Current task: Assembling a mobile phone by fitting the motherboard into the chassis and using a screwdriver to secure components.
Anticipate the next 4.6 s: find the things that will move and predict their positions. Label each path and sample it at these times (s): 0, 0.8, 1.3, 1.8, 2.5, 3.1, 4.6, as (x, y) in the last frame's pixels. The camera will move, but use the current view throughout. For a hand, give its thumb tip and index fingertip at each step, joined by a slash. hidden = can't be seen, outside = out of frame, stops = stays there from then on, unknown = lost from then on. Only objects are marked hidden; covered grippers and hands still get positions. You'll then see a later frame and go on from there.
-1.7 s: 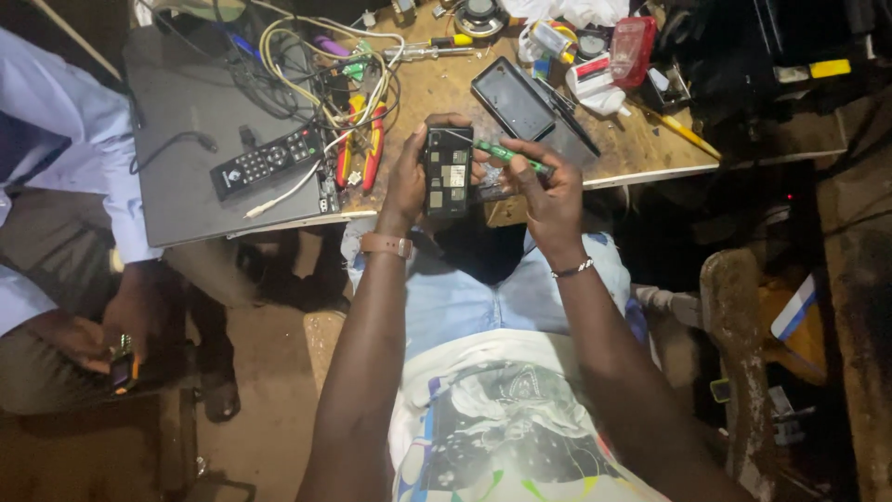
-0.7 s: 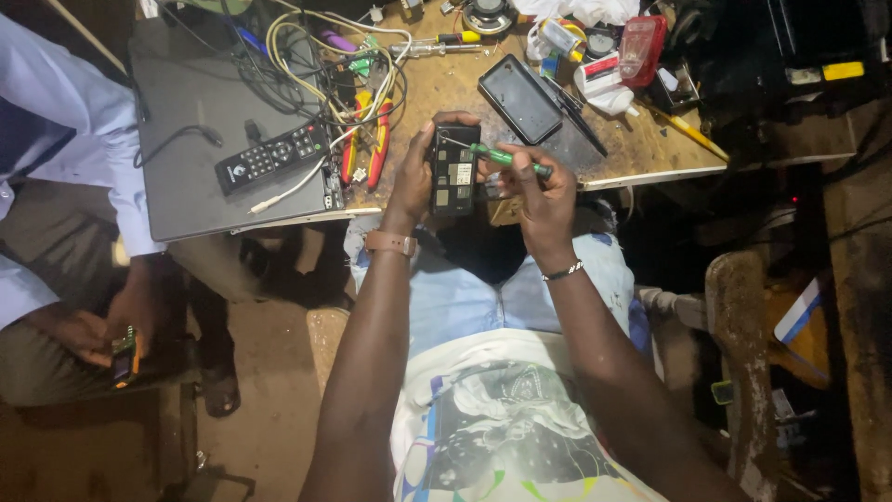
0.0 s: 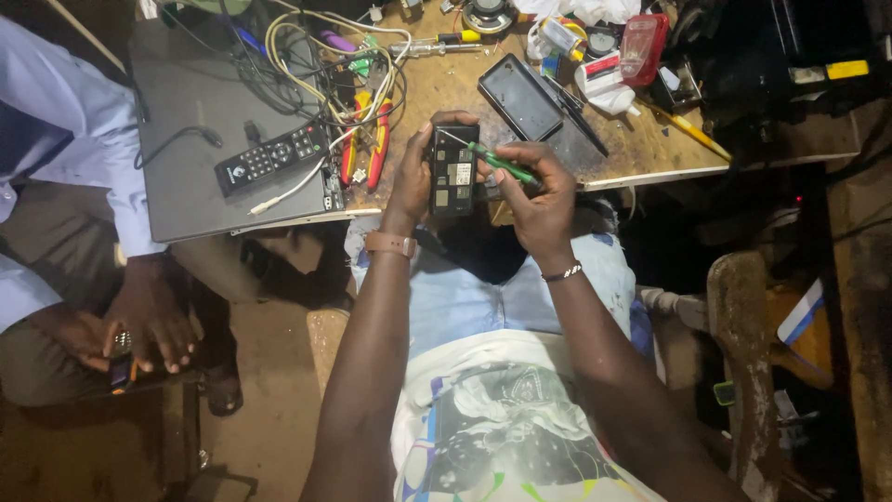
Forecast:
small green screwdriver: (491, 158) (490, 159) (493, 154) (485, 152) (484, 152) (474, 145) (444, 132)
left hand: (428, 124)/(472, 118) (428, 122)/(469, 116) (426, 123)/(466, 118) (427, 124)/(465, 118) (424, 123)/(469, 110) (435, 136)/(467, 96) (445, 127)/(444, 100)
right hand: (495, 167)/(500, 149) (492, 166)/(494, 152) (500, 164)/(501, 145) (495, 161)/(498, 141) (496, 159)/(495, 138) (485, 162)/(471, 140) (455, 136)/(446, 119)

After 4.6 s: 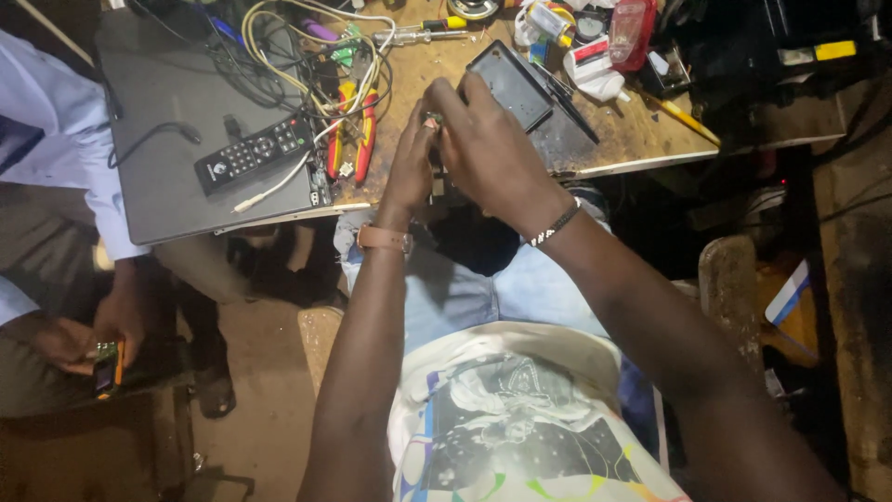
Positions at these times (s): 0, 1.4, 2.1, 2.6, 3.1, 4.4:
small green screwdriver: (433, 121) (448, 111) (468, 116) (460, 119) (478, 110) (455, 127)
left hand: (433, 117)/(431, 89) (438, 118)/(453, 107) (452, 134)/(452, 115) (454, 135)/(455, 115) (451, 131)/(456, 112) (450, 128)/(456, 117)
right hand: (445, 125)/(435, 107) (442, 110)/(455, 98) (469, 123)/(444, 94) (453, 136)/(442, 93) (467, 126)/(463, 92) (443, 142)/(437, 100)

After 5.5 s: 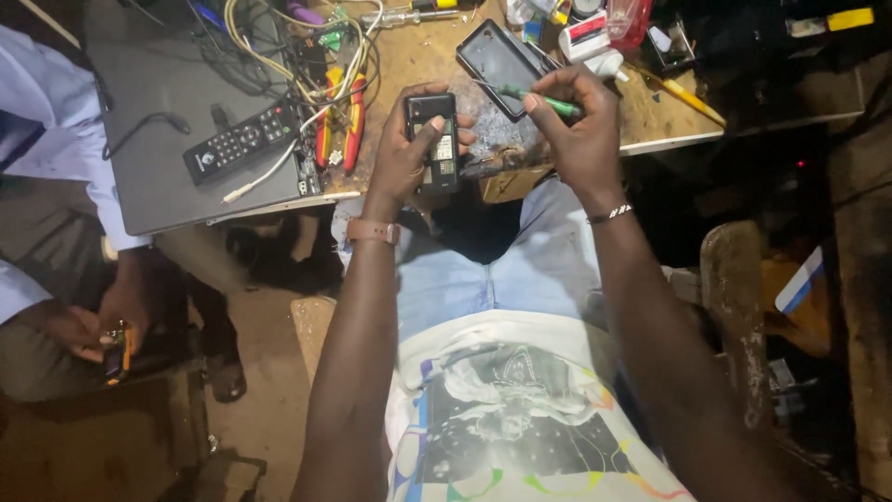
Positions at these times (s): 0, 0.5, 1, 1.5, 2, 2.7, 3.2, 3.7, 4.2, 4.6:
small green screwdriver: (527, 96) (570, 80) (563, 87) (569, 87) (509, 97) (509, 96) (506, 102) (487, 103) (481, 99) (481, 93)
right hand: (525, 97)/(538, 92) (595, 69)/(583, 77) (576, 77)/(570, 81) (586, 81)/(585, 80) (529, 89)/(522, 95) (525, 89)/(517, 92) (517, 100)/(518, 101) (473, 105)/(479, 101) (480, 110)/(464, 80) (484, 101)/(471, 83)

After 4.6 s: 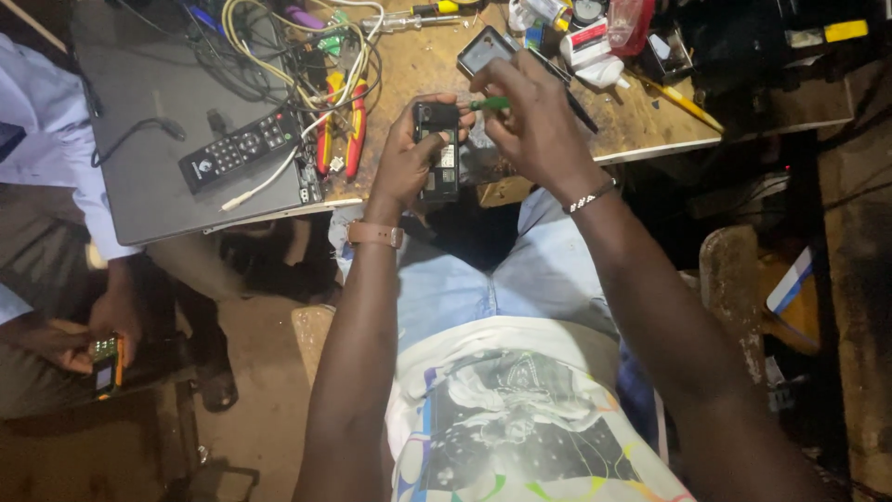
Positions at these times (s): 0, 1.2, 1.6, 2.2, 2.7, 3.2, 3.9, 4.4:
small green screwdriver: (489, 103) (501, 102) (496, 99) (505, 106) (502, 116) (534, 124) (522, 147) (481, 185)
left hand: (453, 136)/(451, 102) (451, 142)/(454, 105) (452, 140)/(454, 104) (449, 141)/(452, 106) (452, 140)/(453, 106) (452, 142)/(457, 101) (405, 128)/(443, 93) (395, 112)/(424, 84)
right hand: (492, 111)/(480, 94) (484, 110)/(485, 58) (495, 113)/(486, 71) (481, 103)/(483, 79) (490, 116)/(491, 111) (535, 121)/(533, 112) (528, 153)/(524, 131) (486, 191)/(484, 181)

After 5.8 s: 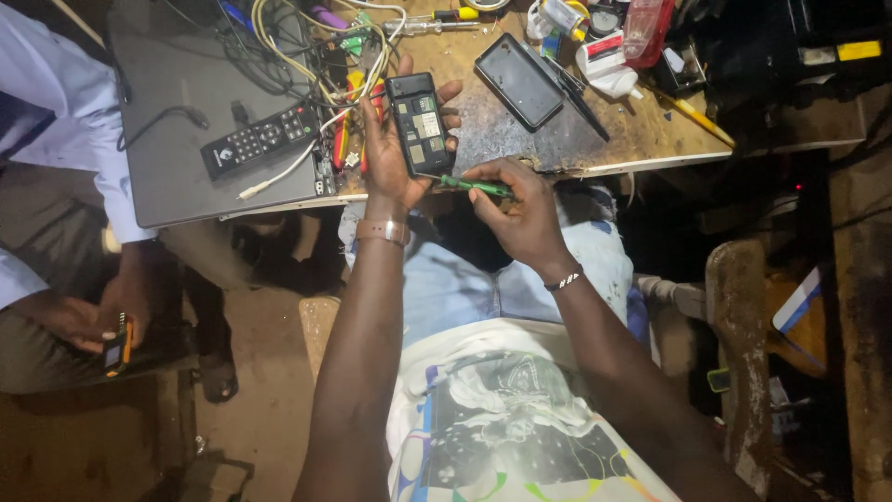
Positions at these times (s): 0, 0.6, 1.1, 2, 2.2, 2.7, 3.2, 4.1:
left hand: (359, 101)/(408, 59) (356, 102)/(408, 57) (351, 104)/(410, 58) (351, 105)/(420, 64) (353, 107)/(422, 68) (342, 107)/(432, 93) (395, 122)/(367, 98) (356, 115)/(436, 111)
right hand: (473, 191)/(467, 180) (459, 197)/(450, 183) (446, 190)/(446, 182) (429, 197)/(414, 161) (432, 206)/(412, 181) (419, 199)/(401, 162) (426, 182)/(414, 151) (418, 184)/(414, 150)

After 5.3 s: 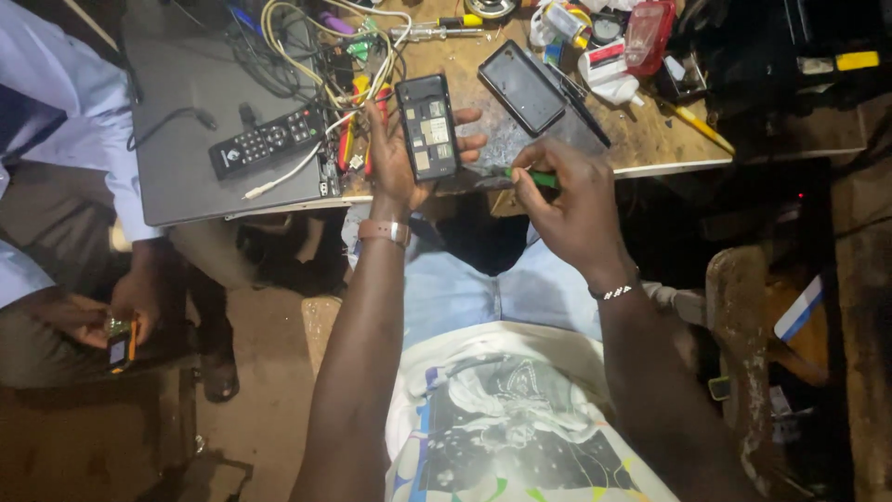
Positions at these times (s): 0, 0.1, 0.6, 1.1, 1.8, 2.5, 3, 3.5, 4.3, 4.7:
black phone with open back: (428, 127) (430, 129) (428, 128) (430, 130) (429, 129) (435, 130) (419, 114) stops
small green screwdriver: (532, 176) (529, 173) (524, 180) (524, 178) (514, 185) (508, 186) (495, 169) (483, 154) (485, 143) (480, 145)
left hand: (368, 108)/(447, 90) (368, 108)/(449, 91) (368, 108)/(448, 95) (371, 106)/(457, 92) (373, 104)/(455, 89) (379, 104)/(460, 92) (374, 101)/(443, 81) (452, 121)/(446, 87) (438, 116)/(447, 93) (438, 117)/(449, 93)
right hand: (518, 169)/(518, 173) (518, 170)/(518, 170) (513, 176)/(513, 179) (513, 175)/(513, 178) (508, 181)/(511, 183) (502, 187)/(505, 184) (482, 166)/(489, 162) (484, 162)/(483, 133) (475, 147)/(479, 121) (471, 160)/(466, 113)

